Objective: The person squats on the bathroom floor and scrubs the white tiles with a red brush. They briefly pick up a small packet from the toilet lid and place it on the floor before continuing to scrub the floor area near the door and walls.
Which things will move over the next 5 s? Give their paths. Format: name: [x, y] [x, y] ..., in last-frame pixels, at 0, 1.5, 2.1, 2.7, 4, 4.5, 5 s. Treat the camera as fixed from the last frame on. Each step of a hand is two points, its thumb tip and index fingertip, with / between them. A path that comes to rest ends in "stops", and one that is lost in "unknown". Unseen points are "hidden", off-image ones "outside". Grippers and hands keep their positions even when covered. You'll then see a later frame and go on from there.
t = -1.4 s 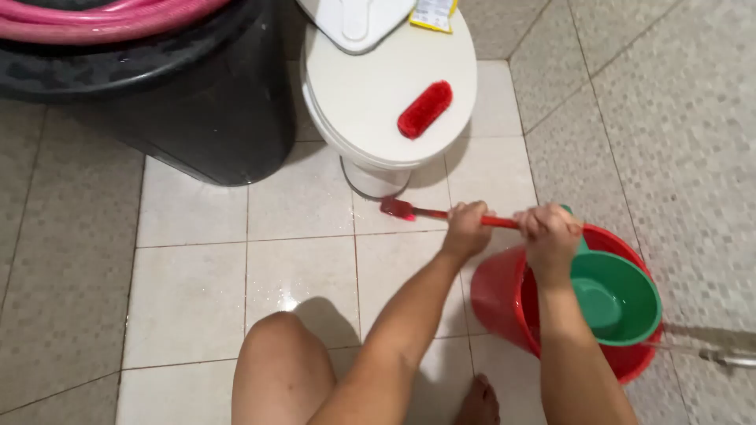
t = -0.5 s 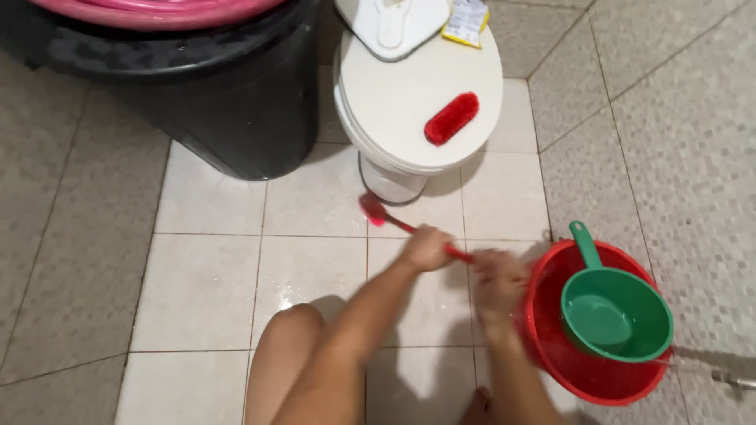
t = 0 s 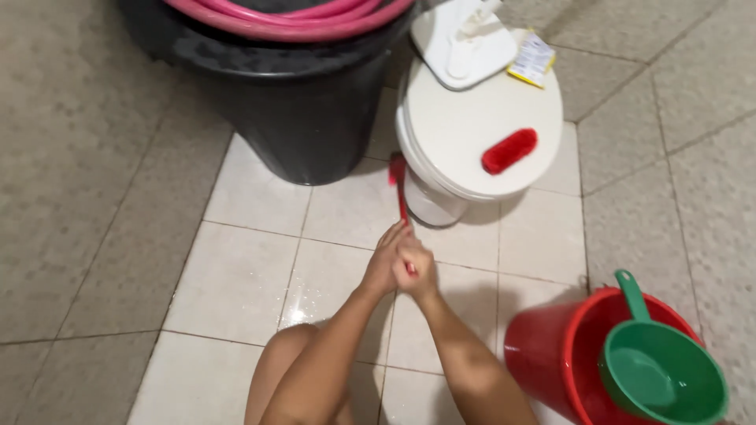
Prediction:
red long-handled scrub brush: [403, 213] [469, 274] [499, 272] [507, 285] [524, 313] [508, 308] [518, 371]
left hand: [408, 253]/[408, 230] [416, 265]/[425, 243] [448, 277]/[458, 256] [460, 282]/[469, 263] [528, 322]/[523, 313] [508, 330]/[498, 321] [513, 372]/[506, 373]
right hand: [398, 258]/[406, 261] [454, 325]/[453, 335] [502, 324]/[509, 344] [489, 341]/[495, 351] [489, 320]/[502, 340] [497, 351]/[503, 369] [501, 415]/outside

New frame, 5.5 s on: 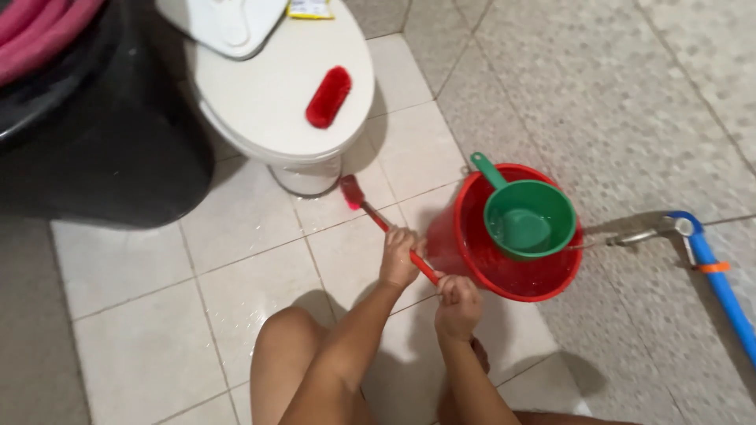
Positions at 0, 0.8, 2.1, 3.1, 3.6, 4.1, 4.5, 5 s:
red long-handled scrub brush: [397, 241] [405, 238] [391, 235] [372, 217] [315, 244] [370, 251] [347, 235] [297, 253]
left hand: [420, 239]/[416, 239] [421, 247]/[415, 249] [423, 238]/[410, 238] [399, 212]/[398, 213] [345, 239]/[343, 242] [388, 241]/[385, 244] [379, 228]/[376, 233] [325, 244]/[323, 245]
right hand: [459, 277]/[453, 294] [403, 268]/[409, 280] [462, 228]/[456, 243] [451, 179]/[447, 199] [395, 210]/[390, 229] [432, 208]/[440, 228] [433, 207]/[431, 226] [378, 215]/[380, 231]

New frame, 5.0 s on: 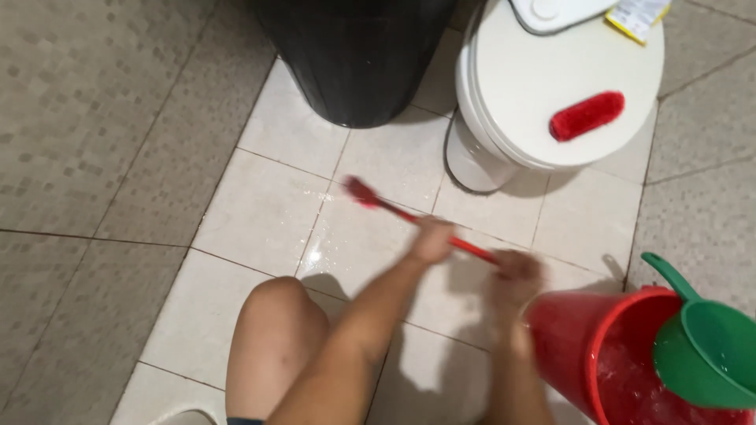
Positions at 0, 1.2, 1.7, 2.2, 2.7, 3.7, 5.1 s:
red long-handled scrub brush: [430, 229] [390, 247] [346, 261] [439, 275] [431, 252] [347, 261] [161, 230]
left hand: [454, 239]/[451, 240] [406, 250]/[405, 248] [369, 259]/[368, 256] [449, 271]/[447, 272] [441, 232]/[433, 242] [371, 264]/[367, 259] [199, 220]/[203, 227]
right hand: [534, 256]/[525, 271] [477, 234]/[478, 254] [429, 235]/[433, 254] [448, 309]/[467, 314] [489, 271]/[486, 288] [436, 245]/[433, 263] [124, 185]/[153, 200]

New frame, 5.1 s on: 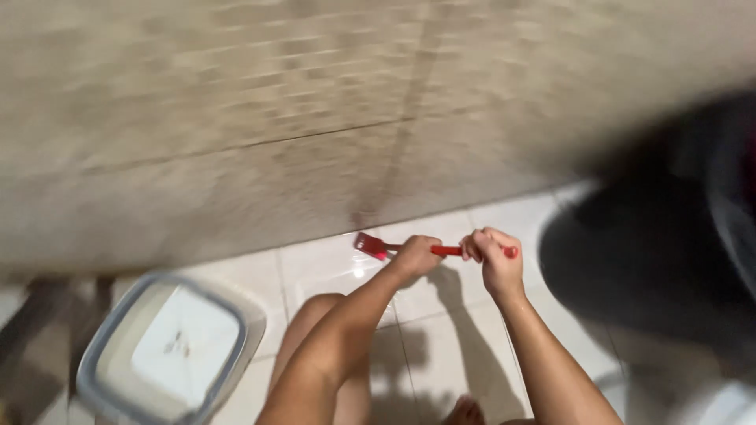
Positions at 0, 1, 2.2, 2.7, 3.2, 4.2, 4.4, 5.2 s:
red long-handled scrub brush: [435, 249] [261, 267] outside outside outside outside outside outside
white mop bucket with gray rim: [171, 348] [171, 348] [178, 348] [136, 349] [66, 329] outside stops
left hand: [442, 255]/[435, 259] [290, 239]/[295, 253] outside outside outside outside outside outside
right hand: [481, 234]/[482, 257] [225, 247]/[239, 260] [224, 336]/[228, 341] [192, 348]/[194, 357] [97, 365]/[102, 357] outside outside outside

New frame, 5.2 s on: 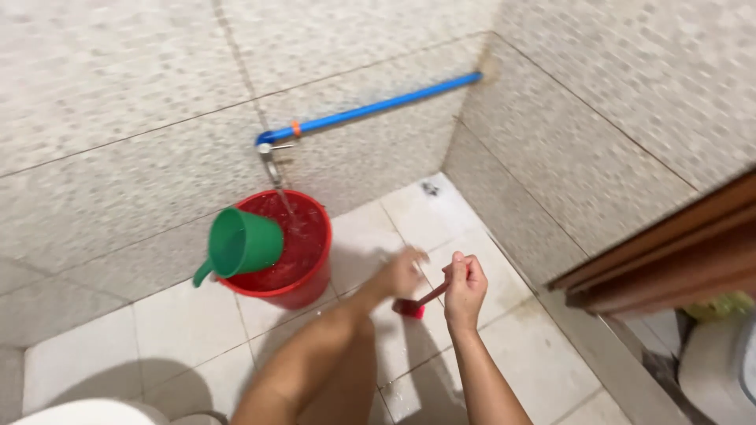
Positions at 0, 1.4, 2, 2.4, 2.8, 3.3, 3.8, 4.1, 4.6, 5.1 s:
red long-handled scrub brush: [435, 293] [371, 268] [276, 306] [240, 334] [256, 347] [264, 344] [386, 292] [465, 298] [567, 364] [583, 370]
small yellow and white packet: hidden outside outside outside outside outside [234, 220] [407, 209] [535, 258] [544, 285]
left hand: [426, 277]/[424, 257] [183, 260]/[170, 249] [119, 323]/[118, 321] outside outside outside [239, 239]/[218, 206] [401, 230]/[386, 190] [528, 261]/[532, 250] [538, 273]/[544, 277]
right hand: [460, 254]/[452, 270] [347, 218]/[356, 239] [239, 291]/[266, 297] [196, 322]/[226, 326] [201, 318]/[226, 324] [223, 316]/[246, 325] [407, 250]/[403, 270] [509, 289]/[493, 305] [656, 397]/[632, 408] [665, 398]/[640, 416]

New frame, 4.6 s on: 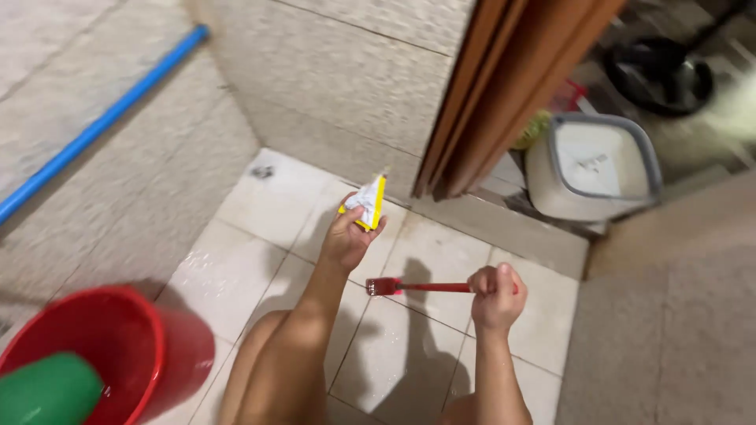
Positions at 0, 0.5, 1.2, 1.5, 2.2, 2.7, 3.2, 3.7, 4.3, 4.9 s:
red long-handled scrub brush: [437, 287] [450, 283] [521, 355] [538, 349] [557, 362] [558, 384] [555, 378] [546, 369] [543, 343] [418, 302]
small yellow and white packet: [366, 202] [396, 214] [513, 230] [622, 252] [687, 285] [664, 247] [665, 240] [648, 235] [551, 194] [389, 168]
left hand: [360, 211]/[360, 195] [384, 207]/[392, 206] [506, 222]/[507, 218] [616, 256]/[618, 243] [683, 291]/[681, 283] [668, 255]/[671, 234] [670, 240]/[666, 235] [647, 232]/[645, 228] [546, 195]/[543, 190] [383, 172]/[383, 163]
right hand: [508, 269]/[498, 289] [513, 266]/[506, 292] [534, 319]/[525, 346] [531, 320]/[532, 355] [548, 333]/[553, 370] [539, 341]/[547, 379] [534, 332]/[542, 370] [523, 327]/[533, 365] [529, 314]/[529, 346] [419, 260]/[424, 287]

